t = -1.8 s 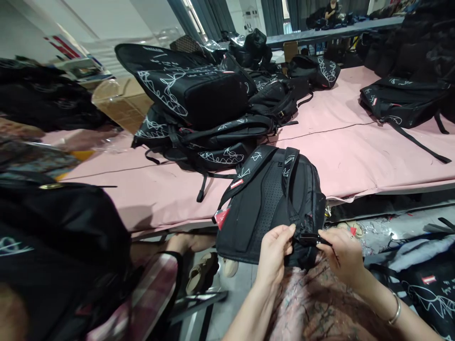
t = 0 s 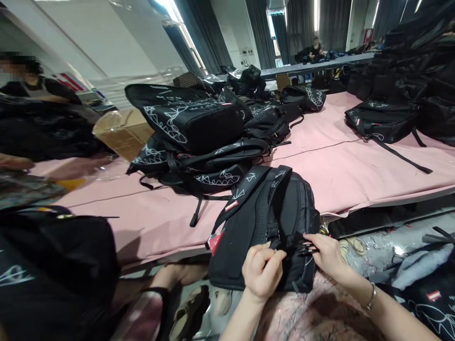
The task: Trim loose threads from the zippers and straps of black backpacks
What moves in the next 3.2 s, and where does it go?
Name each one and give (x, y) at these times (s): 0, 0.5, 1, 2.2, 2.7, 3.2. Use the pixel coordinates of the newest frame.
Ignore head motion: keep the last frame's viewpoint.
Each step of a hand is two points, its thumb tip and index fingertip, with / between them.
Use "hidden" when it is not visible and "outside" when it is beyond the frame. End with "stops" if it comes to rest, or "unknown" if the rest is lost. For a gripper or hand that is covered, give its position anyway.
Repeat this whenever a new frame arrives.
black backpack with white scribble print: (263, 228) (260, 239) (254, 245) hidden hidden (261, 239)
left hand: (274, 251)/(284, 255) (311, 291)/(318, 273) (246, 266)/(256, 261) unknown

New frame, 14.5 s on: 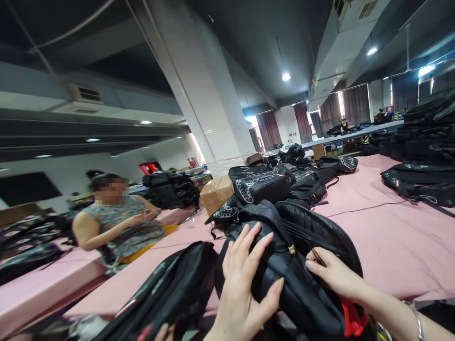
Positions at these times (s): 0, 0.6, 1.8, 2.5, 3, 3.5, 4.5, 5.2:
black backpack with white scribble print: (299, 270) (301, 262) (300, 266) (302, 258) (308, 240) (309, 240) (319, 245) (318, 253)
small thread snips: (318, 259) (343, 248) (319, 247) (335, 215) (346, 203) (333, 225) (362, 223) (335, 224)
left hand: (276, 276)/(271, 239) (296, 258)/(290, 234) (291, 228)/(293, 231) (263, 247)/(270, 245) (337, 247)/(334, 238) unknown
right hand: (305, 263)/(313, 269) (329, 243)/(325, 236) (314, 249)/(311, 249) (330, 222)/(329, 211) (337, 207)/(336, 197) (335, 225)/(321, 210) (355, 226)/(347, 213) (343, 232)/(336, 225)

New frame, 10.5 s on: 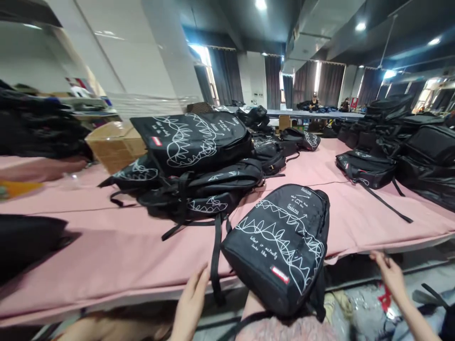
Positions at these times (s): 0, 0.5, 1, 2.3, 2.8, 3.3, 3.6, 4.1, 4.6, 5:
black backpack with white scribble print: (280, 243) (281, 257) (257, 269) (259, 263) (262, 266) (263, 265) (264, 264) (259, 271) stops
small thread snips: (385, 259) (337, 266) (340, 259) (344, 295) (345, 310) (326, 307) (342, 295) (340, 282) (336, 284) (335, 284)
right hand: (377, 255)/(373, 253) (331, 260)/(326, 255) (335, 263)/(335, 260) (340, 295)/(341, 296) (344, 318)/(345, 316) (327, 314)/(329, 317) (341, 299)/(340, 294) (343, 283)/(338, 278) (338, 285)/(333, 281) (336, 286)/(332, 285)

